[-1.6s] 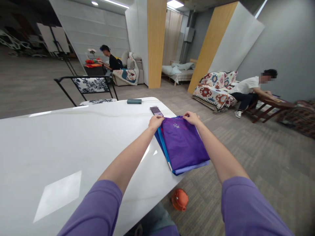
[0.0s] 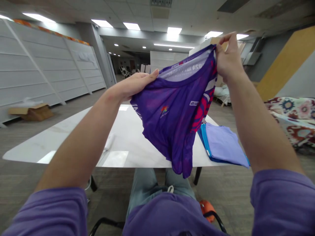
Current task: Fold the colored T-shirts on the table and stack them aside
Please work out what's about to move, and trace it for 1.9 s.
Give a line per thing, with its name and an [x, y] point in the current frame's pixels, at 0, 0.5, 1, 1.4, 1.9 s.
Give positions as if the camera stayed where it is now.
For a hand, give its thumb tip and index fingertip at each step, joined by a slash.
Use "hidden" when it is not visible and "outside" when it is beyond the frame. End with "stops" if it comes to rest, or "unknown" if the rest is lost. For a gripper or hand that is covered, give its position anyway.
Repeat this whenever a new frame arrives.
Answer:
dark purple T-shirt with pink sleeve: [175, 111] [163, 122] [157, 128] [163, 131] [164, 130]

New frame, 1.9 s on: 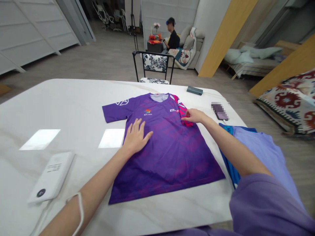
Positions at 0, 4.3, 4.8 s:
lavender Li-Ning T-shirt: [263, 152] hidden [179, 165]

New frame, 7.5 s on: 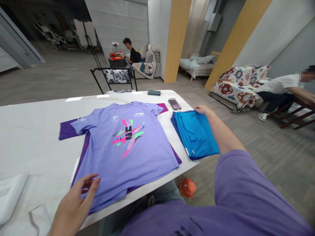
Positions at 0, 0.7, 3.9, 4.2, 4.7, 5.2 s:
blue T-shirt with white PEAK logo: [196, 133] [198, 131] [118, 141] [122, 152] stops
blue T-shirt with white PEAK logo: hidden hidden [163, 120] [163, 120] [195, 128] [202, 126]
left hand: [99, 182]/[97, 177] [110, 179]/[109, 171] [81, 75]/[72, 79] [94, 88]/[87, 86] [151, 100]/[149, 99] [183, 113]/[180, 113]
right hand: [195, 109]/[195, 110] [203, 106]/[202, 106] [135, 81]/[142, 79] [154, 96]/[160, 95] [196, 114]/[197, 114] [203, 113]/[201, 112]

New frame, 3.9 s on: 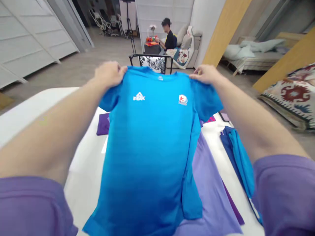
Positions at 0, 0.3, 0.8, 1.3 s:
blue T-shirt with white PEAK logo: [150, 147] [151, 159] stops
blue T-shirt with white PEAK logo: [241, 161] [241, 161] outside outside
left hand: [126, 65]/[115, 69] [137, 82]/[128, 78] [211, 111]/[205, 107] [250, 135]/[241, 132]
right hand: [188, 76]/[195, 75] [203, 99]/[210, 98] [277, 143]/[275, 142] [293, 146]/[288, 142]

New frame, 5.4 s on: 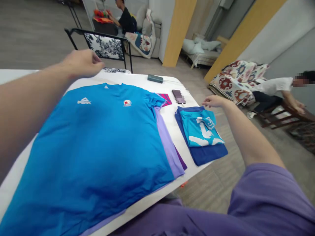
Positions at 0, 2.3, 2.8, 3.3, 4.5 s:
turquoise T-shirt with green PEAK logo: [202, 128] hidden outside stops
navy blue polo shirt: [207, 153] [207, 153] [207, 153] [207, 153] [234, 65]

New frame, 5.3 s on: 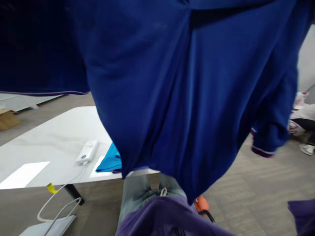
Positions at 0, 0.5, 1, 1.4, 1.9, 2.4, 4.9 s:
navy blue polo shirt: [180, 161] [172, 181] outside outside outside outside hidden

